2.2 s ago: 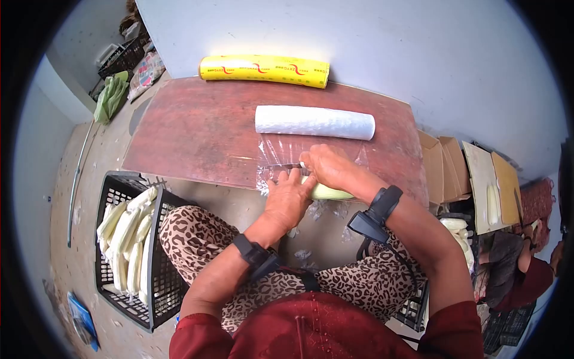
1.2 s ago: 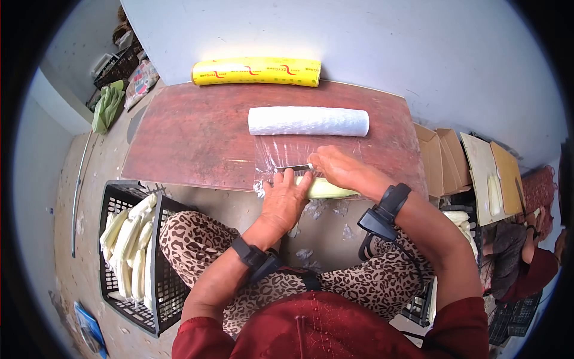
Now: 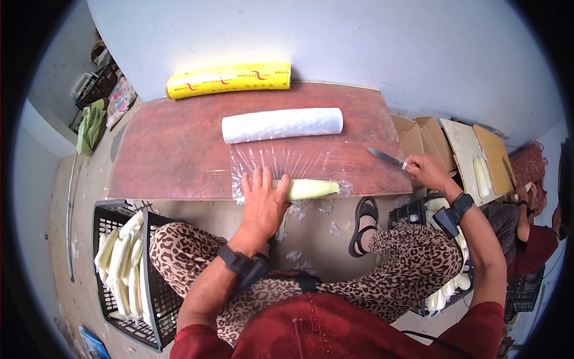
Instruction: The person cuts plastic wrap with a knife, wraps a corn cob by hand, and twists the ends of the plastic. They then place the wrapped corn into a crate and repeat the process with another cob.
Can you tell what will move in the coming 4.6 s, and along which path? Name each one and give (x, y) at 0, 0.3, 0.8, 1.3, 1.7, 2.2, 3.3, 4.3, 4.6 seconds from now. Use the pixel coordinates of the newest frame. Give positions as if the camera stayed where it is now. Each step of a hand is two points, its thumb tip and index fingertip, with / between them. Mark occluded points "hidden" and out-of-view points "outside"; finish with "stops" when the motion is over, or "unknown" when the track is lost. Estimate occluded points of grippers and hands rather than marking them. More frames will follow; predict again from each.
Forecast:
pale husked corn cob: (299, 188) (298, 188) (300, 186) (301, 191) (302, 193) (299, 192) (306, 224) (293, 222) (296, 224)
knife with orange handle: (401, 164) (383, 167) stops
white roll of plastic wrap: (283, 124) (283, 124) (283, 124) (283, 124) (284, 128) (282, 129) (290, 121) stops
left hand: (286, 201)/(286, 174) (288, 204)/(286, 178) (292, 202)/(287, 181) (293, 207)/(287, 185) (293, 208)/(289, 185) (293, 206)/(289, 185) (295, 237)/(295, 216) (296, 240)/(295, 222) (295, 246)/(296, 227)
right hand: (408, 169)/(407, 166) (387, 171)/(390, 169) (332, 199)/(327, 184) (334, 200)/(330, 186) (308, 166)/(310, 146) (289, 144)/(282, 112) (296, 133)/(291, 106) (321, 229)/(310, 206) (339, 232)/(322, 210)

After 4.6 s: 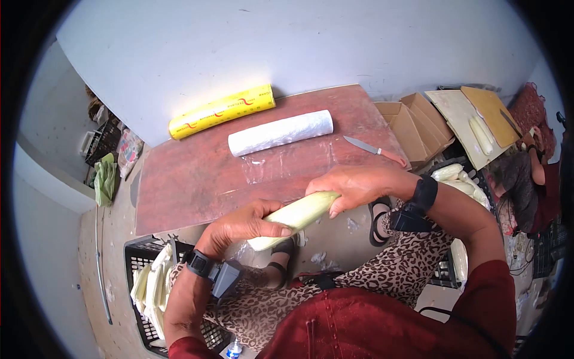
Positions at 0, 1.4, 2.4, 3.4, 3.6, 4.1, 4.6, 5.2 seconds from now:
pale husked corn cob: (292, 217) (300, 198) (290, 202) (288, 203) (289, 205) (294, 205) (288, 207) (293, 204)
left hand: (292, 233)/(295, 221) (297, 210)/(304, 207) (282, 210)/(295, 213) (283, 208)/(296, 209) (283, 210)/(299, 206) (296, 217)/(305, 209) (290, 214)/(301, 208) (295, 216)/(304, 210)
right hand: (333, 217)/(314, 201) (342, 151)/(334, 143) (329, 152)/(330, 151) (327, 143)/(325, 140) (328, 131)/(325, 135) (316, 161)/(314, 159) (324, 135)/(322, 132) (315, 154)/(319, 158)

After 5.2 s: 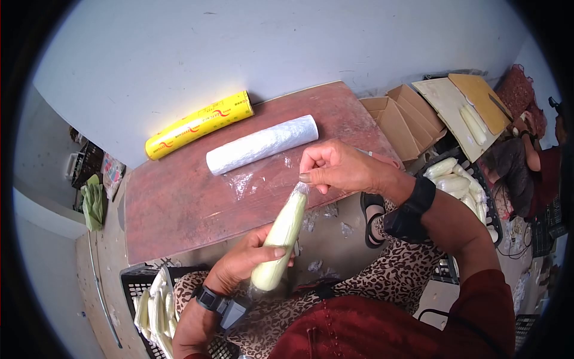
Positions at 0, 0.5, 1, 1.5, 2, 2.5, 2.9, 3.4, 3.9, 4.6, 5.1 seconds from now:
pale husked corn cob: (282, 237) (275, 241) (279, 225) (282, 223) (279, 227) (280, 235) (282, 236) (281, 234) (280, 235) (280, 239) (270, 230)
left hand: (286, 250)/(295, 238) (279, 251)/(290, 238) (291, 242)/(280, 225) (293, 245)/(280, 223) (291, 244)/(284, 222) (290, 247)/(290, 227) (291, 245)/(292, 226) (292, 242)/(293, 225) (291, 243)/(292, 219) (291, 241)/(297, 227) (280, 226)/(283, 219)
right hand: (301, 179)/(306, 181) (305, 155)/(310, 163) (291, 186)/(307, 187) (295, 178)/(299, 180) (300, 174)/(299, 173) (300, 177)/(299, 174) (300, 177)/(298, 175) (301, 177)/(299, 173) (300, 179)/(298, 175) (299, 186)/(297, 182) (290, 173)/(290, 163)

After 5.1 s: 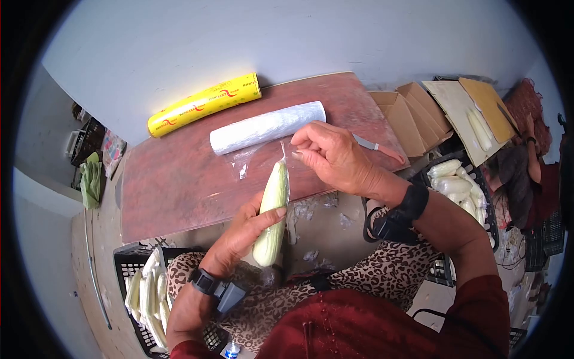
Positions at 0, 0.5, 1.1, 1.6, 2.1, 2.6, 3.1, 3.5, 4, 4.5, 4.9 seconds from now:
pale husked corn cob: (273, 213) (237, 182) (219, 170) (223, 186) (246, 219) (273, 249) (283, 250) (262, 229) (259, 226) (264, 228) (265, 229)
left hand: (283, 209)/(286, 202) (233, 162)/(246, 161) (209, 153)/(216, 152) (199, 155)/(208, 157) (197, 168)/(180, 160) (300, 249)/(300, 229) (301, 249)/(304, 216) (258, 193)/(287, 197) (249, 190)/(280, 192) (259, 192)/(283, 198) (267, 197)/(284, 197)
right hand: (299, 154)/(299, 144) (247, 202)/(252, 163) (240, 217)/(247, 172) (247, 226)/(247, 215) (280, 240)/(279, 237) (308, 251)/(301, 240) (303, 250)/(286, 231) (274, 203)/(271, 198) (270, 189)/(265, 183) (283, 177)/(280, 178) (281, 174)/(279, 173)

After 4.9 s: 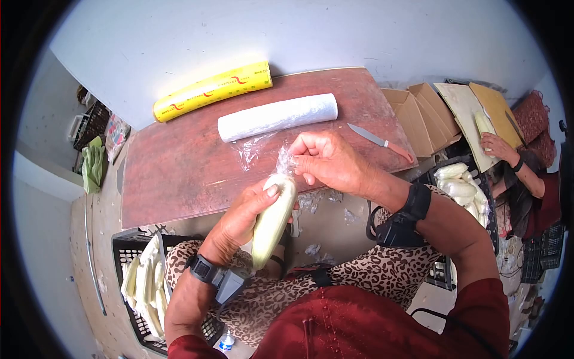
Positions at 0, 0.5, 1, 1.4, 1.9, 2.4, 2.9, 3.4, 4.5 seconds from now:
left hand: (277, 187)/(294, 188) (286, 189)/(299, 191) (283, 192)/(294, 193) (282, 190)/(294, 192) (259, 183)/(286, 188) (267, 179)/(293, 185) (277, 185)/(295, 191) (254, 185)/(292, 192) (255, 176)/(300, 184)
right hand: (292, 164)/(290, 163) (288, 168)/(289, 170) (284, 165)/(286, 150) (293, 148)/(296, 156) (313, 110)/(308, 114) (291, 142)/(292, 143) (289, 155)/(288, 144) (328, 98)/(325, 97) (285, 149)/(276, 157)

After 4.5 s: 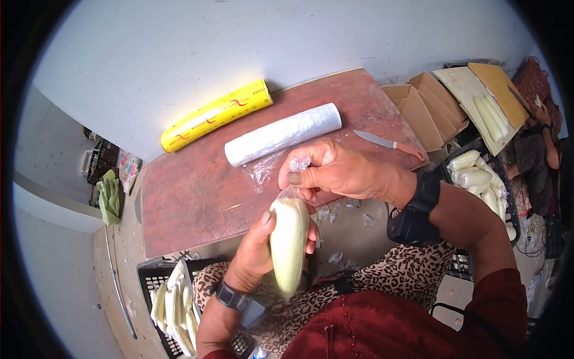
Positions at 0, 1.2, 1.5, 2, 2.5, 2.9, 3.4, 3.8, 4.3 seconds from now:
pale husked corn cob: (289, 244) (302, 226) (303, 228) (305, 229) (303, 234) (306, 233) (305, 226) (306, 230) (293, 220)
left hand: (263, 209)/(310, 207) (314, 232)/(304, 200) (313, 234)/(308, 200) (314, 236)/(311, 204) (318, 241)/(312, 208) (295, 223)/(311, 213) (280, 206)/(302, 193) (281, 211)/(298, 191) (299, 213)/(292, 179)
right hand: (288, 180)/(282, 187) (290, 194)/(290, 199) (290, 194)/(293, 201) (291, 197)/(294, 203) (289, 203)/(292, 206) (287, 215)/(292, 216) (286, 187)/(292, 194) (282, 178)/(288, 183) (287, 163)/(290, 172)

